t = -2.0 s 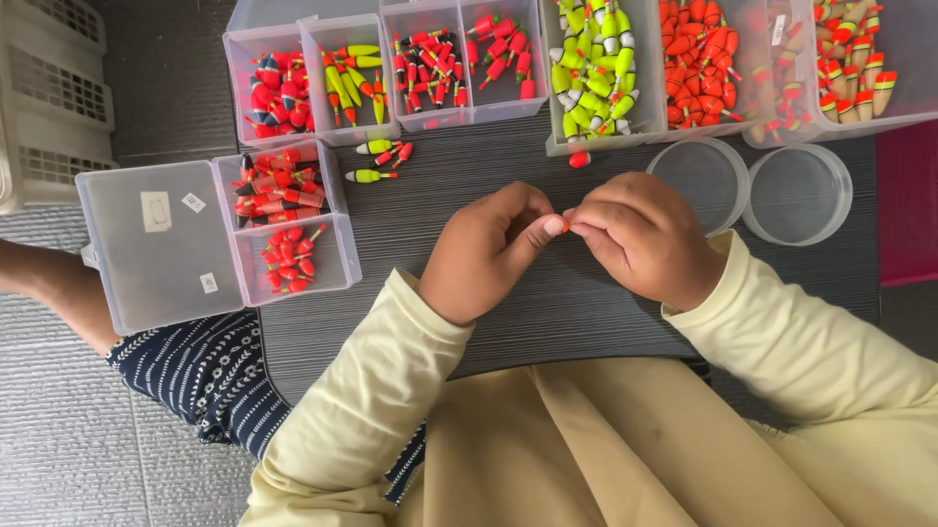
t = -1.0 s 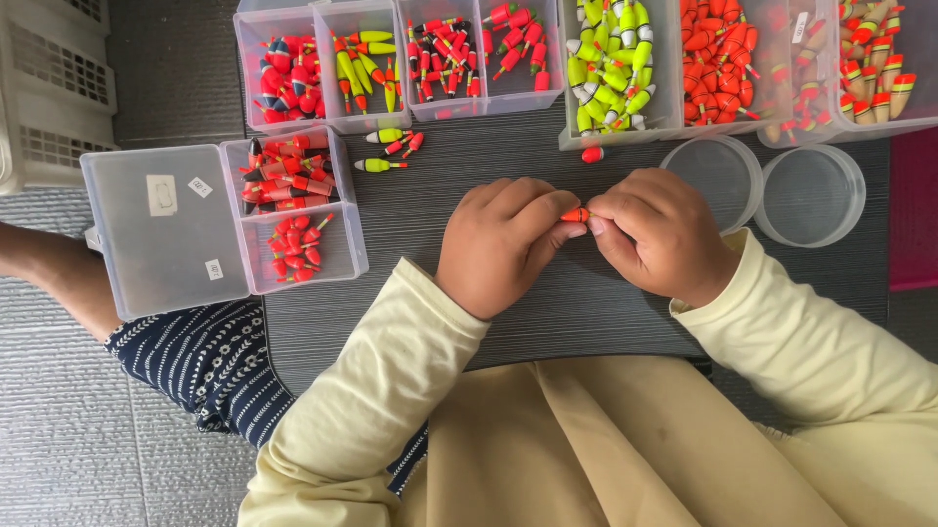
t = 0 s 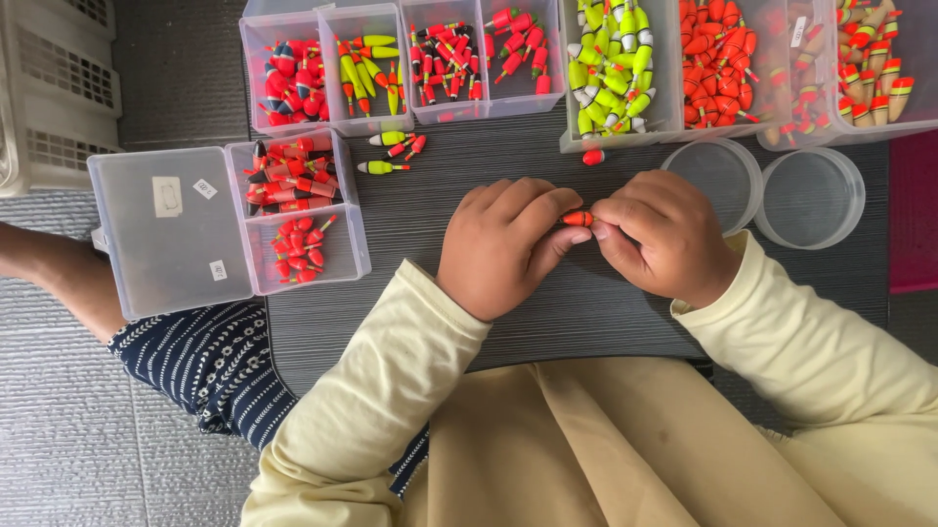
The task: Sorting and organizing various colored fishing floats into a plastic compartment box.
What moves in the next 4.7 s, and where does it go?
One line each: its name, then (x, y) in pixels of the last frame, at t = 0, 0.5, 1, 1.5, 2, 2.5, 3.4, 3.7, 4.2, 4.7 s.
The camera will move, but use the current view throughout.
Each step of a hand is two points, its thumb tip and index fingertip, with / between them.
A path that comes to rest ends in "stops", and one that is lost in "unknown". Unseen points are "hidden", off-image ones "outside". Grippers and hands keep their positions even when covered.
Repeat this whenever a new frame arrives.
orange fishing float: (577, 218) (578, 218) (579, 216) (755, 48) hidden hidden hidden hidden hidden hidden
yellow and white fishing float: (378, 167) (378, 167) (378, 167) (378, 167) hidden hidden (586, 221) (580, 218) stops
left hand: (586, 230)/(580, 197) (579, 221)/(573, 203) (577, 223)/(575, 199) (468, 193)/(440, 135) (428, 187)/(422, 144) (559, 213)/(582, 173) (581, 222)/(578, 211) (579, 219)/(570, 202) (581, 217)/(572, 196) (578, 216)/(575, 195)
right hand: (600, 217)/(587, 209) (596, 218)/(585, 210) (597, 214)/(586, 208) (787, 89)/(811, 37) (726, 118)/(738, 83) (587, 220)/(580, 199) (597, 218)/(591, 217) (596, 216)/(587, 208) stops

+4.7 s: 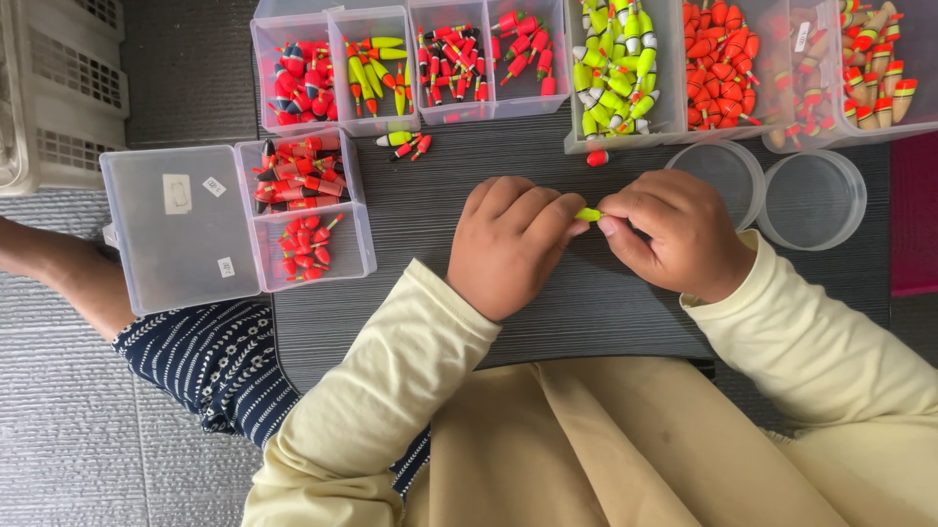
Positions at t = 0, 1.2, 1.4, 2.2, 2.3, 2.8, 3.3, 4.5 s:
yellow and white fishing float: (586, 215) (585, 214) (590, 211) (591, 212) (588, 211) (649, 120) hidden hidden
yellow and white fishing float: (396, 139) (396, 139) (396, 139) (396, 139) (396, 139) (396, 139) (396, 139) (550, 213)
red and black fishing float: (422, 146) (422, 146) (422, 146) (422, 146) (422, 146) (422, 146) hidden (560, 214)
left hand: (584, 217)/(580, 196) (585, 222)/(576, 194) (584, 214)/(583, 192) (585, 214)/(583, 192) (589, 218)/(581, 190) (511, 173)/(469, 133) (471, 182)/(424, 135) (547, 223)/(553, 177)
right hand: (607, 214)/(599, 209) (608, 213)/(599, 205) (611, 209)/(600, 202) (610, 209)/(599, 200) (610, 208)/(599, 201) (672, 139)/(652, 158) (652, 169)/(629, 124) (568, 225)/(563, 196)

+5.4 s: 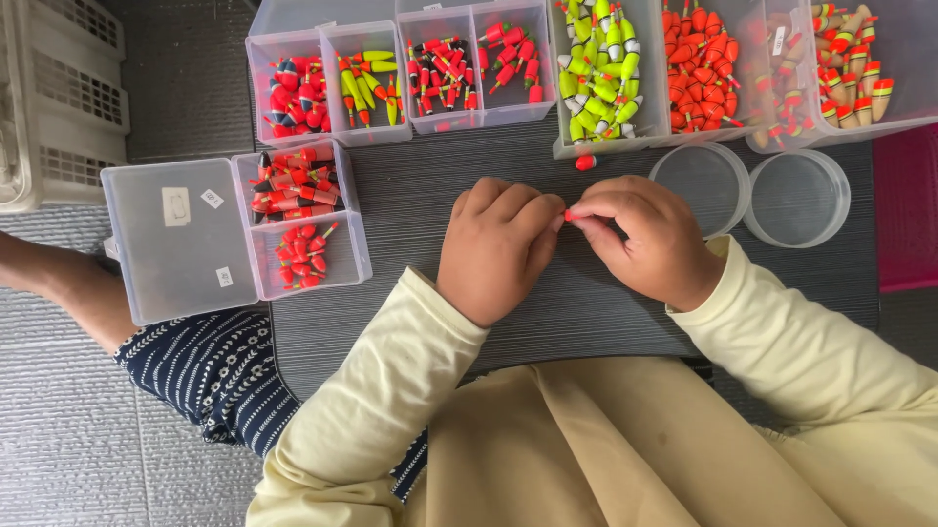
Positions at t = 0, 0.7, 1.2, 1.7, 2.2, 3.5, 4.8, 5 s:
left hand: (560, 219)/(559, 209) (561, 220)/(558, 213) (559, 222)/(554, 214) (557, 223)/(555, 216) (560, 223)/(556, 214) (553, 221)/(557, 209) (398, 252)/(382, 221) (536, 248)/(509, 207)
right hand: (577, 211)/(572, 203) (571, 222)/(574, 199) (573, 220)/(571, 203) (574, 217)/(572, 197) (575, 218)/(573, 198) (571, 216)/(571, 198) (544, 227)/(547, 223) (547, 227)/(548, 213)

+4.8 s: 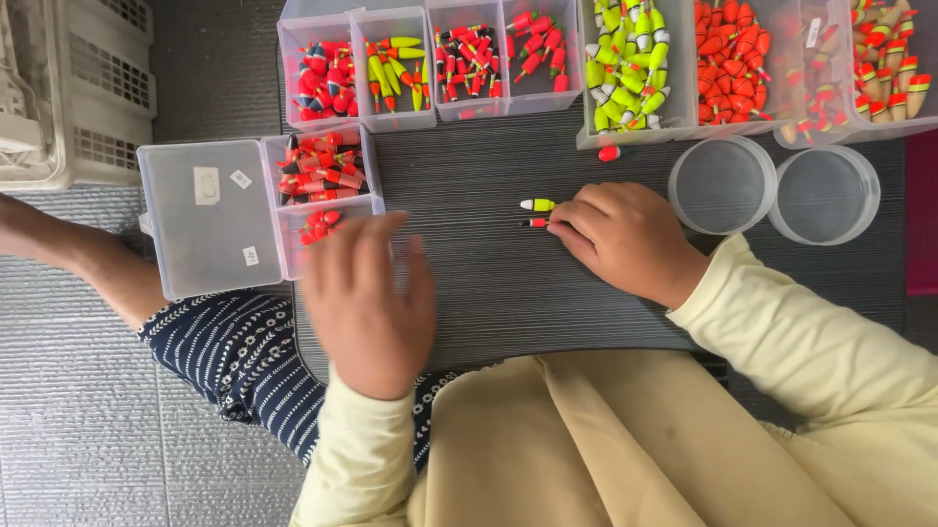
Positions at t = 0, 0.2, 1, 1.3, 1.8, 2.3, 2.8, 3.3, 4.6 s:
small red and black fishing float: (536, 222) (536, 222) (573, 221) (570, 217) (570, 212) (570, 210) stops
left hand: (413, 242)/(398, 211) (549, 244)/(523, 202) (567, 216)/(563, 217) (577, 226)/(570, 210) (569, 213)/(567, 206) (561, 205)/(565, 209) (559, 204)/(560, 207) stops
right hand: (557, 223)/(560, 219) (560, 224)/(562, 210) (583, 220)/(580, 221) (587, 215)/(580, 218) (590, 214)/(577, 207) (588, 212)/(577, 202) stops

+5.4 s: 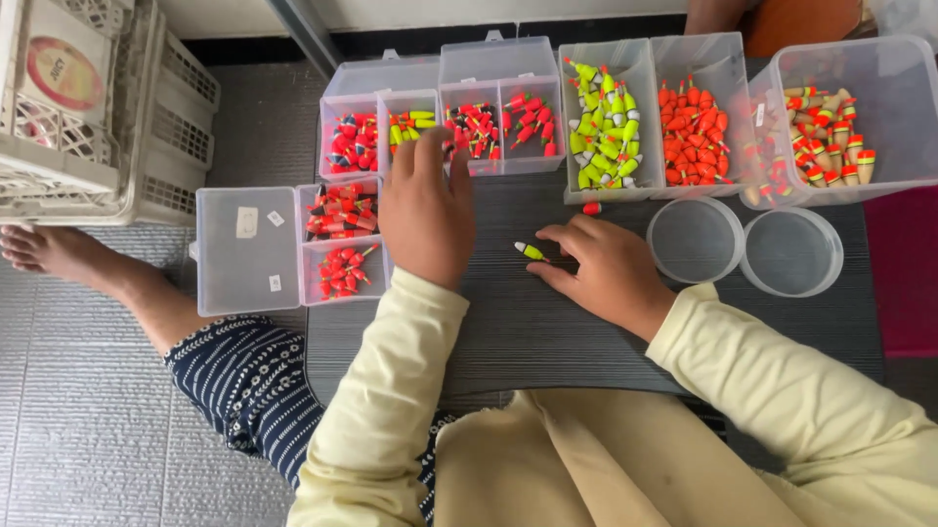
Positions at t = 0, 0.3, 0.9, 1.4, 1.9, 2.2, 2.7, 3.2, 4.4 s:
yellow and white fishing float: (531, 252) (541, 247) (538, 240) (544, 235) (544, 235) (541, 233) (543, 232) (544, 233) hidden
left hand: (458, 154)/(446, 135) (539, 230)/(530, 212) (543, 246)/(538, 228) (535, 234)/(538, 228) (532, 229)/(533, 226) (537, 239)/(536, 221) (535, 235)/(538, 220) (535, 235)/(537, 224) (524, 227)/(526, 204)
right hand: (539, 266)/(543, 233) (550, 254)/(550, 239) (560, 239)/(550, 243) (558, 234)/(552, 243) (558, 235)/(551, 240) (559, 234)/(549, 239) (559, 235)/(551, 233) (556, 238)/(550, 231) (854, 272)/(856, 280)

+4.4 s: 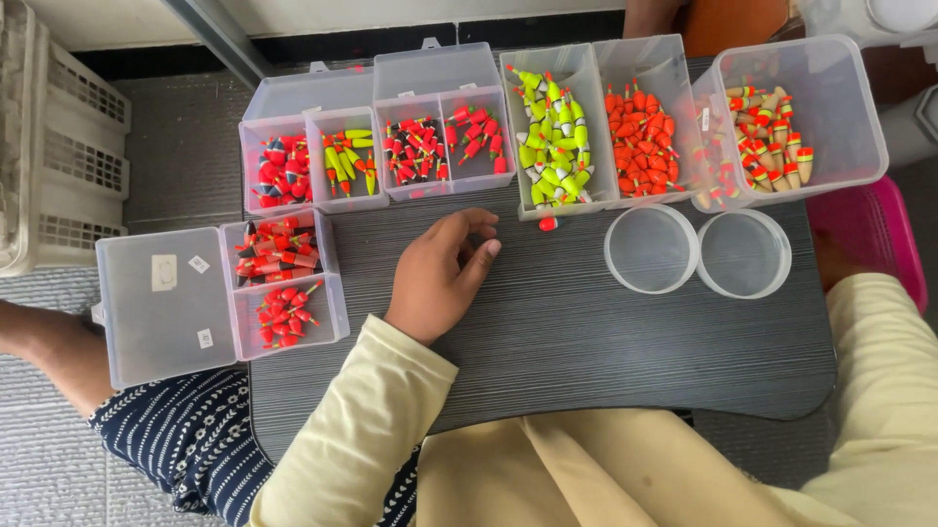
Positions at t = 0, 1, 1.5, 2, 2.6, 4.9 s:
handful of mixed fishing floats: hidden hidden (862, 230) (835, 181) (406, 251) (424, 265)
left hand: (491, 243)/(490, 218) (492, 244)/(493, 224) (493, 290)/(492, 258) (515, 327)/(450, 275) (508, 320)/(407, 274) (526, 292)/(500, 240)

